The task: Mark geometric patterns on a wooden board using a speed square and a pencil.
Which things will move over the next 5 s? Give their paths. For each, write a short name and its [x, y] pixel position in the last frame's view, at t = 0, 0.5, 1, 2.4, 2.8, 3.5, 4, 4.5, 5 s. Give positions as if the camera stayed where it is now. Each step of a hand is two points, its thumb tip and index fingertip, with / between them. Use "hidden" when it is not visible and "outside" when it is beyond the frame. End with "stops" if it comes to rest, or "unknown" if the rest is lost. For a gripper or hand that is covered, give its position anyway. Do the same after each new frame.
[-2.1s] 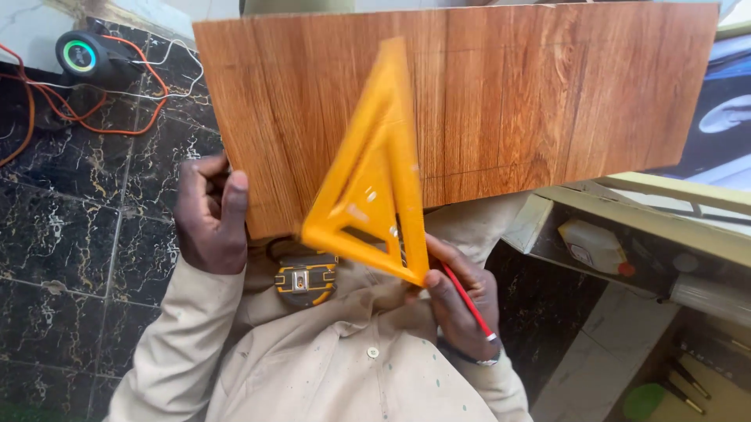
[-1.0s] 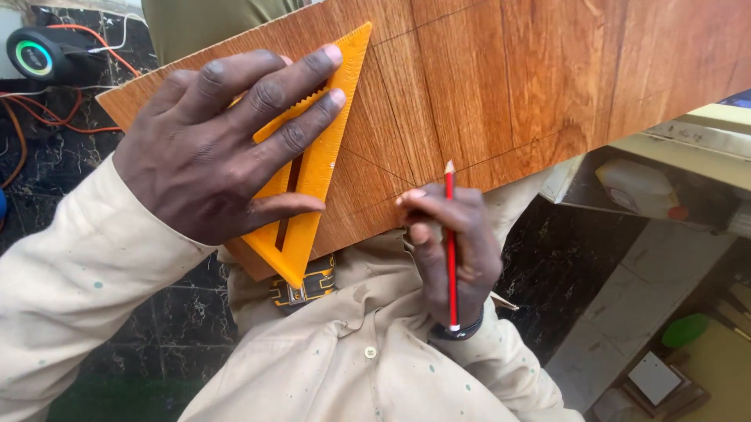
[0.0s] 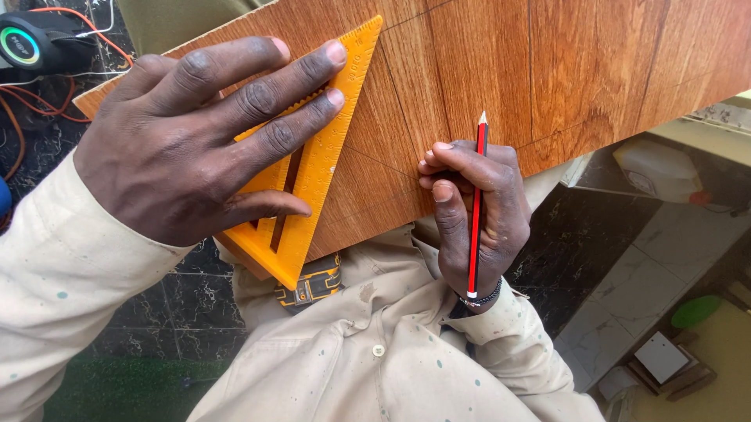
orange triangular speed square: [285, 168] [286, 171] [297, 166] [302, 169] [295, 174] [290, 175] [286, 174] [279, 180] [279, 187]
red and black pencil: [478, 207] [477, 207] [479, 202] [488, 105] [478, 103] [477, 97] [425, 197] [384, 280] [448, 174]
rectangular wooden board: [452, 88] [453, 93] [455, 92] [463, 96] [456, 103] [452, 101] [453, 95] [452, 103] [455, 111]
left hand: [318, 217]/[335, 87] [316, 214]/[334, 89] [331, 206]/[317, 102] [340, 223]/[313, 106] [332, 224]/[313, 100] [329, 233]/[310, 98] [332, 231]/[305, 97] [332, 240]/[304, 98] [331, 248]/[300, 104]
right hand: [446, 187]/[443, 155] [447, 189]/[445, 152] [450, 184]/[448, 148] [432, 64]/[425, 50] [424, 62]/[420, 53] [414, 57]/[413, 63] [371, 161]/[363, 154] [342, 256]/[336, 244] [397, 140]/[387, 118]

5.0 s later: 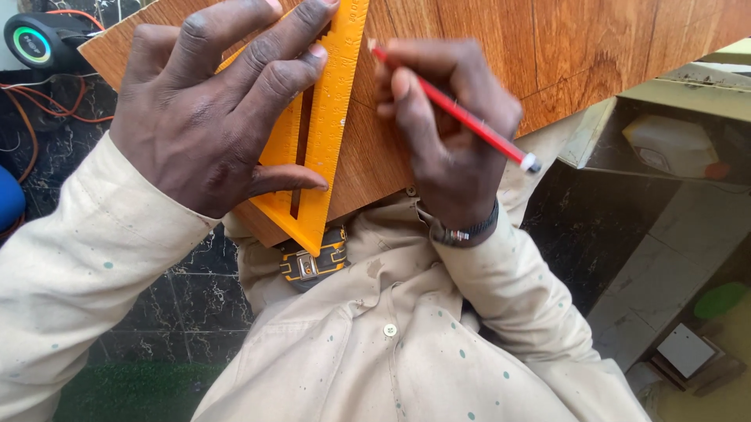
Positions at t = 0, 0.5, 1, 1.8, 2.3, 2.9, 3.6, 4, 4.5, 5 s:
orange triangular speed square: [291, 131] [296, 132] [296, 129] [295, 129] [299, 122] [296, 135] [183, 101] [118, 194] [142, 198] [122, 201]
red and black pencil: [453, 108] [471, 43] [450, 84] [410, 197] [409, 206] [461, 73] [519, 251] [513, 239] [526, 206] [401, 287]
rectangular wooden board: [458, 49] [455, 54] [465, 55] [456, 56] [463, 53] [475, 61] [483, 46] [480, 36] outside outside
left hand: [342, 191]/[310, 52] [346, 190]/[318, 46] [346, 192]/[310, 51] [344, 189]/[306, 51] [350, 182]/[306, 47] [347, 200]/[312, 57] [235, 168]/[150, 18] [91, 164]/[8, 87] [127, 174]/[78, 125] [109, 160]/[23, 88]
right hand: [404, 73]/[393, 56] [417, 4]/[418, 18] [398, 45]/[387, 44] [365, 174]/[357, 162] [366, 184]/[358, 173] [408, 36]/[397, 43] [476, 245]/[452, 214] [499, 200]/[513, 170] [513, 147]/[523, 113] [370, 239]/[362, 210]

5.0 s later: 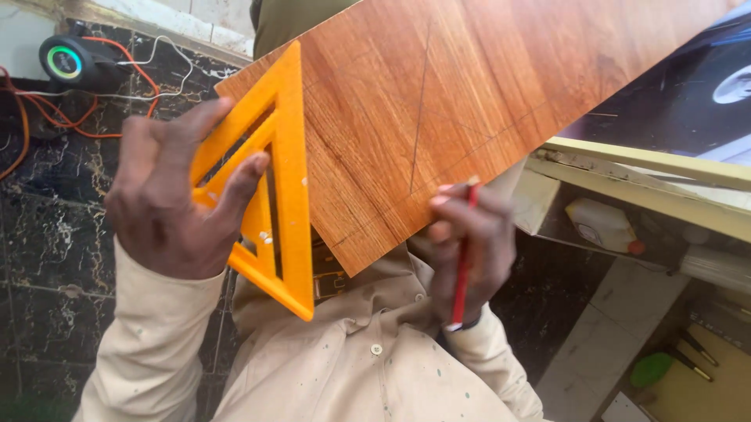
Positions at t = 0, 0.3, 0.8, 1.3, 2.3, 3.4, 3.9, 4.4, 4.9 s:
orange triangular speed square: [261, 188] [289, 199] [306, 192] [315, 193] [306, 204] [310, 192] [320, 178] stops
red and black pencil: [465, 254] [395, 272] [387, 285] [402, 322] [388, 299] [402, 290] [405, 285] [409, 286] [423, 284]
rectangular wooden board: [483, 76] [467, 79] [470, 88] [472, 88] [467, 98] [469, 102] [477, 108] [475, 105] [468, 106]
left hand: [264, 157]/[221, 105] [288, 169]/[257, 114] [348, 184]/[326, 107] [356, 176]/[327, 100] [338, 188]/[322, 120] [349, 184]/[332, 112] [348, 206]/[332, 109] stops
right hand: [446, 221]/[437, 203] [365, 251]/[361, 237] [361, 267]/[352, 250] [369, 314]/[358, 314] [346, 276]/[340, 283] [351, 275]/[345, 273] [355, 267]/[342, 267] [361, 267]/[348, 266] [386, 265]/[371, 265]

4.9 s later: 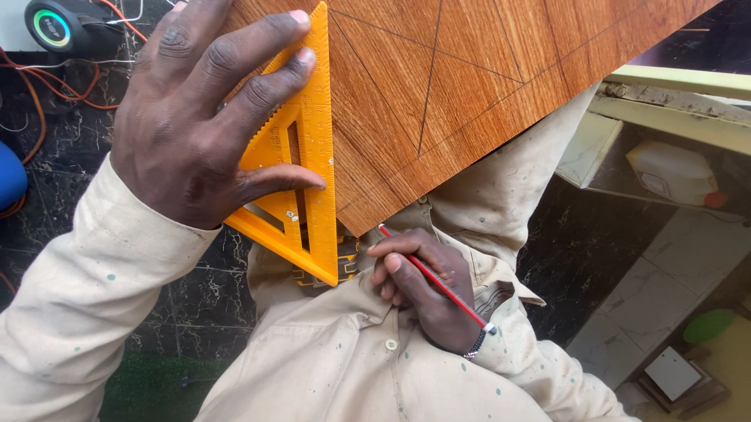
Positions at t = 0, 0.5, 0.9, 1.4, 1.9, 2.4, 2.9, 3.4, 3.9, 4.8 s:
orange triangular speed square: [285, 158] [290, 160] [290, 165] [295, 167] [286, 153] [283, 146] [287, 150] [282, 147] [291, 146] [296, 145]
red and black pencil: [435, 279] [502, 265] [525, 200] [524, 197] [495, 199] [495, 193] [488, 192] [488, 189] [484, 184] [410, 271]
rectangular wooden board: [510, 38] [515, 44] [525, 51] [524, 46] [527, 60] [526, 64] [526, 68] [524, 69] [519, 65] [515, 53]
left hand: [323, 191]/[302, 57] [337, 188]/[306, 51] [333, 194]/[307, 52] [339, 195]/[313, 55] [336, 176]/[300, 35] [335, 163]/[296, 36] [337, 167]/[301, 33] [325, 164]/[295, 33] [342, 165]/[298, 31] [347, 156]/[297, 22]
right hand: [390, 256]/[373, 253] [456, 236]/[435, 220] [492, 167]/[471, 140] [494, 160]/[482, 138] [475, 201]/[481, 148] [468, 194]/[481, 141] [457, 179]/[472, 144] [456, 176]/[473, 138] [454, 172]/[469, 130] [375, 236]/[374, 214]

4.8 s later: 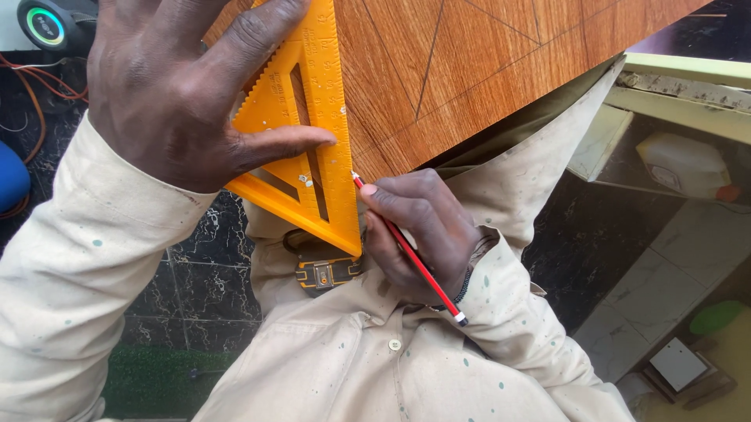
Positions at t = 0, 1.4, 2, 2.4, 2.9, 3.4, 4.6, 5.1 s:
orange triangular speed square: [291, 120] [277, 125] [275, 125] [271, 120] [280, 124] hidden [267, 111] [252, 106]
red and black pencil: [408, 249] [435, 42] [458, 2] [423, 96] [529, 7] [411, 225] [480, 159] [422, 130]
rectangular wooden board: [516, 19] [513, 0] outside outside [543, 22] hidden outside outside
left hand: [343, 132]/outside [328, 152]/outside [328, 152]/outside [325, 147]/outside [328, 145]/outside unknown
right hand: [372, 214]/[371, 190] outside outside/[371, 24] [347, 53]/[339, 51] outside/[366, 38] [359, 191]/[354, 183] [407, 167]/[430, 110] [366, 151]/[373, 86]

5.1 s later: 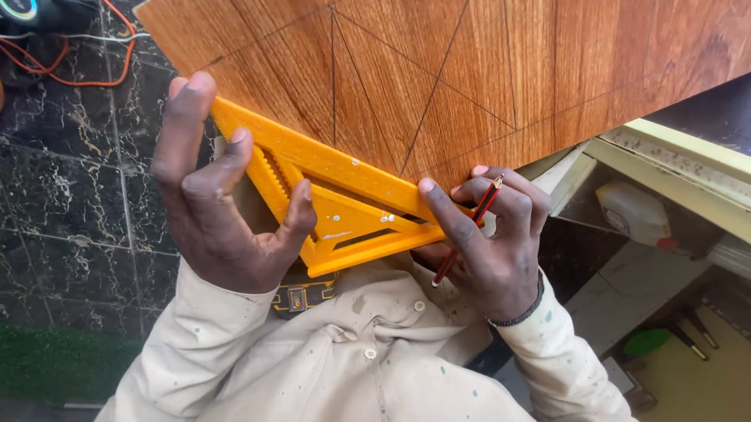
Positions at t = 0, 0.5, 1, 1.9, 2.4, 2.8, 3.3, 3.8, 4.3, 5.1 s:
orange triangular speed square: [322, 202] [322, 189] [320, 186] [313, 185] [313, 179] [315, 177] [317, 173] [320, 162] [323, 159] [318, 167]
red and black pencil: [467, 231] [460, 225] [460, 225] [455, 236] [454, 229] [456, 230] [456, 226] [449, 221] [475, 223] [476, 224]
rectangular wooden board: [499, 61] [495, 53] [497, 54] [497, 47] [487, 45] [490, 46] [489, 41] [493, 35] [495, 35] [487, 39]
left hand: [293, 180]/[244, 142] [295, 172]/[253, 129] [295, 168]/[255, 123] [322, 165]/[241, 87] [323, 156]/[242, 85] [324, 154]/[248, 87] [330, 154]/[249, 82] [375, 181]/[252, 71] [377, 182]/[253, 72] [375, 184]/[253, 82]
right hand: [411, 236]/[427, 186] [409, 238]/[424, 184] [411, 235]/[425, 182] [397, 244]/[423, 190] [400, 243]/[425, 183] [401, 242]/[426, 185] [401, 240]/[425, 182] [395, 232]/[416, 177] [428, 253]/[435, 177] [428, 200]/[423, 190]

